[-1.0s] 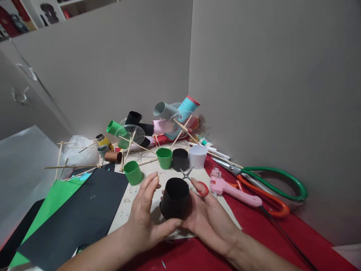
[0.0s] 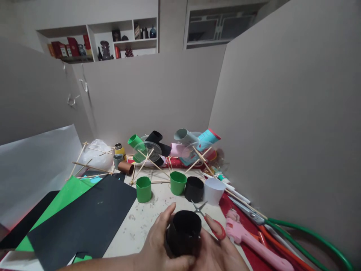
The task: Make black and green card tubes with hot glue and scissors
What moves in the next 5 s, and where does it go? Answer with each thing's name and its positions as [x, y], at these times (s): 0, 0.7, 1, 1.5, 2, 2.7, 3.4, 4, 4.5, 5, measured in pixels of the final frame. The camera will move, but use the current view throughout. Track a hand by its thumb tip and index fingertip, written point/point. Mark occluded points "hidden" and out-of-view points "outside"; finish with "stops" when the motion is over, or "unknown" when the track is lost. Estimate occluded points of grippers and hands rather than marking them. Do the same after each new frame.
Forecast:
black card tube: [183, 233] [165, 197] [167, 198] [172, 209] [174, 227] [178, 230] [156, 245] [140, 267] outside outside
small red-handled scissors: [204, 218] [204, 216] [204, 215] [215, 216] [232, 226] outside outside [174, 266] outside outside
left hand: [187, 264]/[173, 204] [166, 200]/[169, 201] [169, 205]/[172, 199] [181, 228]/[179, 211] [177, 241]/[183, 207] [166, 239]/[164, 202] [155, 219]/[166, 228] [142, 233]/[153, 237] [145, 236]/[153, 248] [144, 237]/[151, 245]
right hand: [200, 215]/[184, 218] [209, 216]/[189, 215] [210, 215]/[188, 218] [211, 216]/[201, 221] [215, 227]/[211, 214] outside/[190, 248] outside/[181, 263] outside outside outside

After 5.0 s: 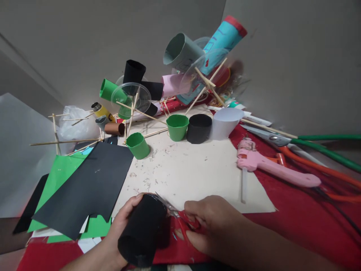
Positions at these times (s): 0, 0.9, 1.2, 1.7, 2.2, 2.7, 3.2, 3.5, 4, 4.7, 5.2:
black card tube: [143, 229] [143, 233] [143, 232] [143, 232] [143, 233] [146, 238] [143, 208] [142, 199] [146, 203] [142, 189] [145, 187]
small red-handled scissors: [180, 215] [181, 218] [180, 218] [180, 217] [181, 218] [183, 219] [187, 208] [192, 197] [198, 192] [206, 196] [207, 195]
left hand: [144, 196]/[153, 199] [146, 199]/[151, 200] [145, 199]/[152, 200] [146, 198]/[150, 199] [149, 200]/[152, 203] [150, 202]/[154, 204] [141, 185]/[153, 190] [136, 185]/[153, 186] [137, 183]/[154, 184] [123, 177]/[147, 176] [132, 178]/[143, 174]
right hand: [188, 231]/[199, 233] [196, 234]/[204, 232] [195, 232]/[204, 234] [195, 227]/[205, 234] [197, 228]/[204, 233] [197, 227]/[204, 234] [180, 221]/[208, 223] [179, 208]/[203, 223] [190, 205]/[189, 214] [196, 224]/[179, 201] [193, 217]/[181, 200]

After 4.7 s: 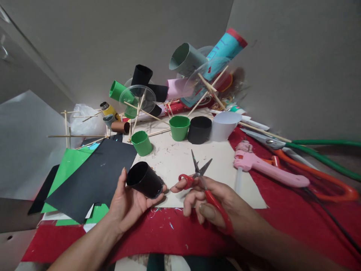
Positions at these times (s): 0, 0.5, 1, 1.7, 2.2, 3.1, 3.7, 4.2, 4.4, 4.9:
black card tube: [144, 180] [147, 179] [165, 221] [160, 221] [158, 205] [155, 196] [145, 224] [146, 228] stops
small red-handled scissors: [201, 185] [202, 183] [206, 179] [193, 191] [190, 238] [219, 222] [180, 206] [179, 211] stops
left hand: [128, 168]/[150, 169] [137, 170]/[147, 167] [153, 243]/[156, 174] [156, 230]/[156, 177] [154, 198]/[151, 170] [149, 205]/[144, 165] [121, 259]/[142, 173] outside/[144, 177] outside/[145, 178] outside/[145, 176]
right hand: [190, 203]/[177, 191] [188, 199]/[179, 189] [187, 191]/[182, 186] [177, 207]/[171, 198] [190, 262]/[169, 227] [203, 266]/[181, 200] [181, 220]/[200, 223] [184, 226]/[200, 227] [188, 226]/[202, 227] [195, 224]/[206, 228]

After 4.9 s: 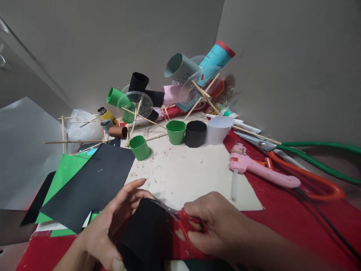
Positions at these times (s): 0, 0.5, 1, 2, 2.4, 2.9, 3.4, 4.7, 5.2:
black card tube: [143, 235] [142, 235] [137, 226] [152, 211] [155, 216] [142, 228] [144, 231] [146, 228] [144, 209]
small red-handled scissors: [179, 218] [182, 217] [182, 204] [192, 196] [191, 198] [180, 211] [178, 213] [179, 207] [218, 179]
left hand: outside/[144, 182] outside/[143, 181] [109, 249]/[136, 173] [141, 231]/[140, 174] [141, 227]/[145, 176] [114, 233]/[139, 175] [118, 242]/[141, 176] [123, 245]/[142, 177] [128, 226]/[137, 171]
right hand: [194, 229]/[205, 233] [193, 226]/[207, 229] [180, 217]/[204, 223] [178, 211]/[211, 218] [178, 215]/[206, 220] [181, 224]/[195, 227] [180, 227]/[199, 229] [181, 221]/[199, 227] [204, 179]/[209, 199]

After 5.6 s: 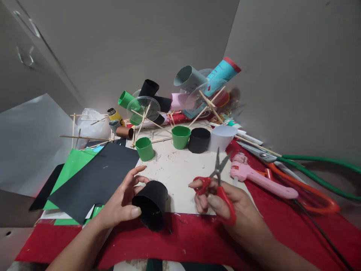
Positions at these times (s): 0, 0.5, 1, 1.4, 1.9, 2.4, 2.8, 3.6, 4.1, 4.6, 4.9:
black card tube: [151, 204] [156, 224] [164, 246] [159, 237] [148, 215] [147, 215] [148, 216] [147, 219] [147, 220] [147, 211] [146, 207]
small red-handled scissors: [218, 184] [205, 197] [192, 194] [194, 193] [185, 207] [181, 214] [179, 216] [181, 217] [180, 217] [183, 212] [183, 210]
left hand: [137, 210]/[146, 168] [149, 233]/[155, 179] outside/[172, 207] outside/[165, 196] [146, 248]/[146, 177] [140, 242]/[145, 174] [143, 249]/[146, 176] [144, 247]/[150, 177] [142, 255]/[151, 180] [139, 235]/[149, 171] [136, 225]/[145, 168]
right hand: [201, 192]/[191, 188] [185, 211]/[181, 203] [177, 206]/[173, 194] [179, 207]/[177, 197] [176, 223]/[199, 225] [182, 230]/[199, 232] [189, 232]/[200, 233] [193, 231]/[205, 232] [194, 231]/[203, 234] [193, 222]/[207, 225] [193, 222]/[206, 224]

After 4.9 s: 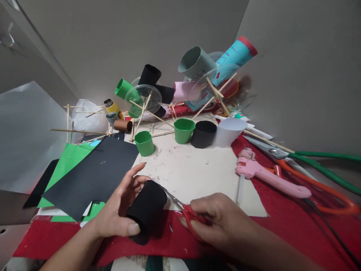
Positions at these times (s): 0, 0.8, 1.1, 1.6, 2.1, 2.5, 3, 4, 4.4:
black card tube: [146, 210] [146, 216] [148, 219] [147, 220] [147, 219] [147, 219] [151, 221] [151, 225] [153, 215]
left hand: [135, 232]/[144, 165] [137, 250]/[148, 170] [136, 255]/[149, 172] [136, 257]/[150, 174] [137, 260]/[148, 173] [139, 259]/[147, 173] [140, 266]/[148, 176] outside/[152, 180] [140, 261]/[148, 171]
right hand: [195, 221]/[210, 225] [196, 224]/[211, 227] [195, 226]/[209, 229] [196, 226]/[210, 229] [194, 228]/[210, 230] [192, 227]/[209, 231] [191, 228]/[208, 233] [196, 228]/[209, 233] [191, 216]/[208, 224]

